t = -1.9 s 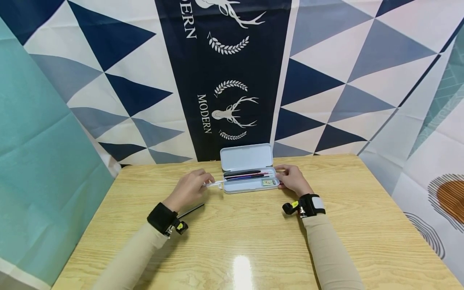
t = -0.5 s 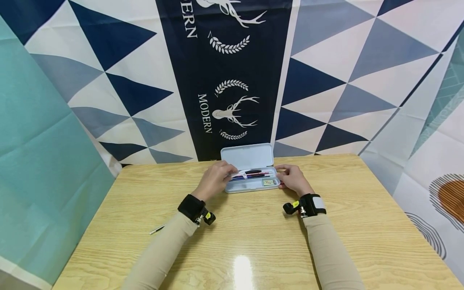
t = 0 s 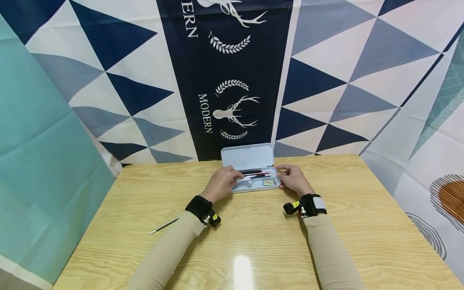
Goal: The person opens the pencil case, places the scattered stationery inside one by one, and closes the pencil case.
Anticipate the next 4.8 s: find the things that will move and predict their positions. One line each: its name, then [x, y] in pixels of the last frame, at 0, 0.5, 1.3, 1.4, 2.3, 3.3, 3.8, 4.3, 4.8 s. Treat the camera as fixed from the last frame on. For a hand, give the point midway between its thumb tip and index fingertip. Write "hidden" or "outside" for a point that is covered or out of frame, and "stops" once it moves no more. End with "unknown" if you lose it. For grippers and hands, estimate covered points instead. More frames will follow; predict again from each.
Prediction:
left hand: [248, 180] [249, 184] [247, 185] [247, 185] [247, 183] [238, 187] [232, 193] [225, 196] [211, 199]

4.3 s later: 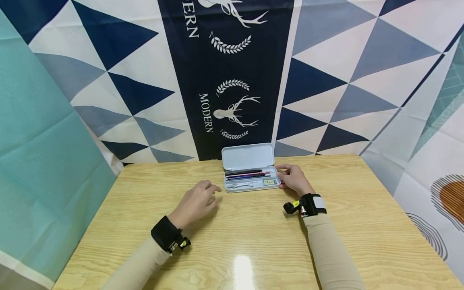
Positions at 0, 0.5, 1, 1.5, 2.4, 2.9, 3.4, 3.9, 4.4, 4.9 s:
thin black pen refill: [176, 219] [176, 219] [176, 219] [180, 216] [179, 215] [179, 214] [178, 205] [180, 198] [182, 181] [190, 179]
left hand: [226, 196] [212, 199] [199, 206] [193, 213] [193, 214] [194, 211] [192, 203] [194, 196] [192, 179] [201, 177]

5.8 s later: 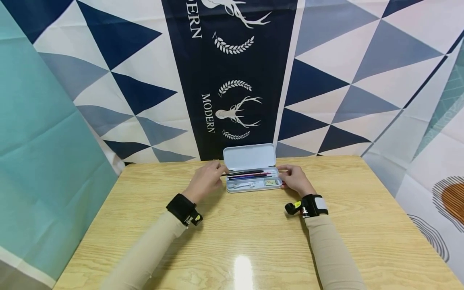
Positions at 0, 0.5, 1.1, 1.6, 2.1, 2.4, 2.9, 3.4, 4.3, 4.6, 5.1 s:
thin black pen refill: [221, 175] [235, 174] [245, 174] [251, 171] [255, 172] [256, 174] [255, 174] [255, 176] [252, 177] stops
left hand: [230, 176] [246, 177] [255, 175] [258, 170] [263, 173] [264, 174] [263, 176] [263, 171] [238, 168] [239, 175] [241, 181]

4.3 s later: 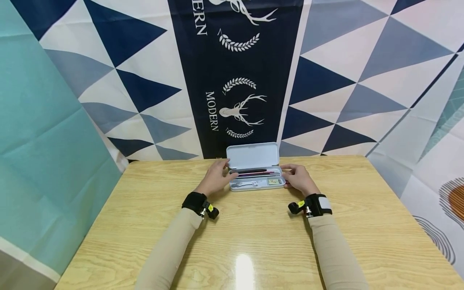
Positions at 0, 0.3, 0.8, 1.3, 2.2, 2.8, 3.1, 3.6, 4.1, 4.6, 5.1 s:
left hand: [242, 166] [242, 174] [244, 180] stops
right hand: [289, 170] [289, 170] [289, 170] [289, 170] [268, 147] [264, 147] [265, 166] [263, 178] stops

